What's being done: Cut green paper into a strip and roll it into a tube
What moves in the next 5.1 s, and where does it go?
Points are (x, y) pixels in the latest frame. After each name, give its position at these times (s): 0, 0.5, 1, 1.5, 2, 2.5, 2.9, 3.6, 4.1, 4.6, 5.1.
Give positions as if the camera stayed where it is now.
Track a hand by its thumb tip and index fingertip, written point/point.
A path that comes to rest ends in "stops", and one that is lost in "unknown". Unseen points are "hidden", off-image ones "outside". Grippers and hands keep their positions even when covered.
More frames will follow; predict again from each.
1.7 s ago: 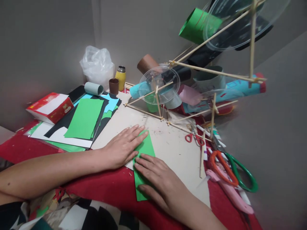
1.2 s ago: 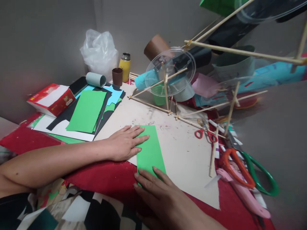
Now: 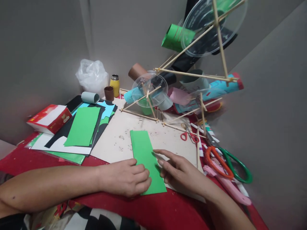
green paper strip: (146, 160) (145, 152) (142, 151) (143, 152) (143, 152) (146, 153) (150, 160) (152, 160) (153, 162) (152, 164) (151, 167)
left hand: (144, 187)/(149, 184) (138, 166)/(150, 163) (141, 159)/(136, 156) (143, 156)/(135, 158) (129, 136)/(125, 131) (138, 142)/(136, 143) (138, 152)/(143, 152) (133, 157)/(144, 153) (135, 161)/(148, 156) (136, 162)/(146, 158) (136, 156)/(143, 156)
right hand: (158, 160)/(152, 152) (159, 166)/(151, 150) (155, 155)/(154, 162) (153, 156)/(149, 159) (153, 158)/(151, 163) (153, 158)/(148, 161) (154, 157)/(153, 162) (158, 154)/(153, 156) (159, 151)/(156, 156) (159, 151)/(156, 159) (158, 160)/(157, 143)

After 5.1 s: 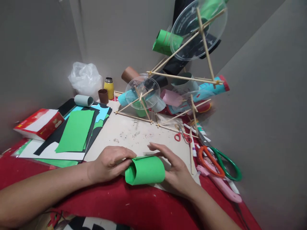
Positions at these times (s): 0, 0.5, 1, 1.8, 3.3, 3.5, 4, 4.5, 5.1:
green paper strip: (145, 171) (153, 178) (156, 175) (153, 177) (149, 167) (146, 167) (144, 167) (144, 146) (145, 154)
left hand: (130, 161)/(137, 160) (134, 161)/(136, 159) (138, 182)/(138, 186) (136, 162)/(138, 153) (137, 152)/(135, 167) (137, 156)/(135, 168) (137, 154)/(130, 165) (132, 149)/(131, 155) (136, 155)/(132, 157)
right hand: (152, 164)/(151, 146) (153, 170)/(148, 166) (156, 167)/(153, 162) (154, 170)/(149, 164) (162, 167)/(152, 158) (161, 167)/(148, 158) (159, 167)/(146, 160) (157, 157)/(155, 156) (153, 161)/(146, 159)

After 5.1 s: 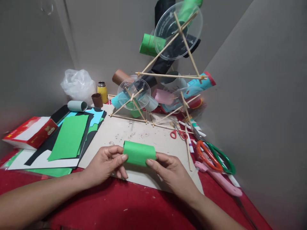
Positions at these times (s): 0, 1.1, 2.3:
left hand: (129, 156)/(126, 159) (130, 161)/(130, 165) (129, 156)/(129, 160)
right hand: (147, 160)/(140, 159) (147, 158)/(149, 163) (151, 156)/(152, 168)

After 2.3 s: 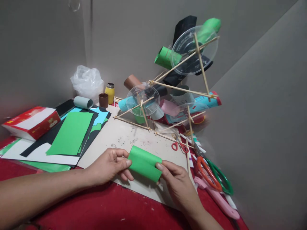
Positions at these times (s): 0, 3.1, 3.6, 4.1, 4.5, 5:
green paper strip: (145, 164) hidden hidden (155, 156) (154, 160) (145, 167)

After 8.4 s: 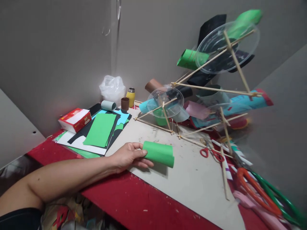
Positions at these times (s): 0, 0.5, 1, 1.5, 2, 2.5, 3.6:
green paper strip: (158, 154) (158, 158) (157, 148) (163, 155) (165, 157) (164, 160) (165, 163)
left hand: (151, 152)/(148, 153) (151, 155)/(146, 155) (150, 148)/(150, 148) (154, 155)/(156, 156) (156, 158)/(157, 161) (155, 158)/(155, 163) (157, 158)/(152, 162)

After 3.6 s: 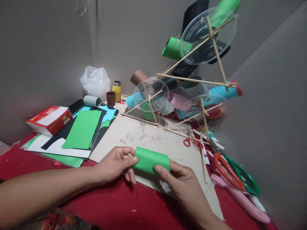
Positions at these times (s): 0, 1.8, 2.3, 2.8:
green paper strip: (152, 161) (144, 159) (142, 156) (146, 152)
left hand: (143, 157)/(138, 161) (134, 157)/(134, 157) (134, 158)/(133, 157) (139, 151)/(138, 155)

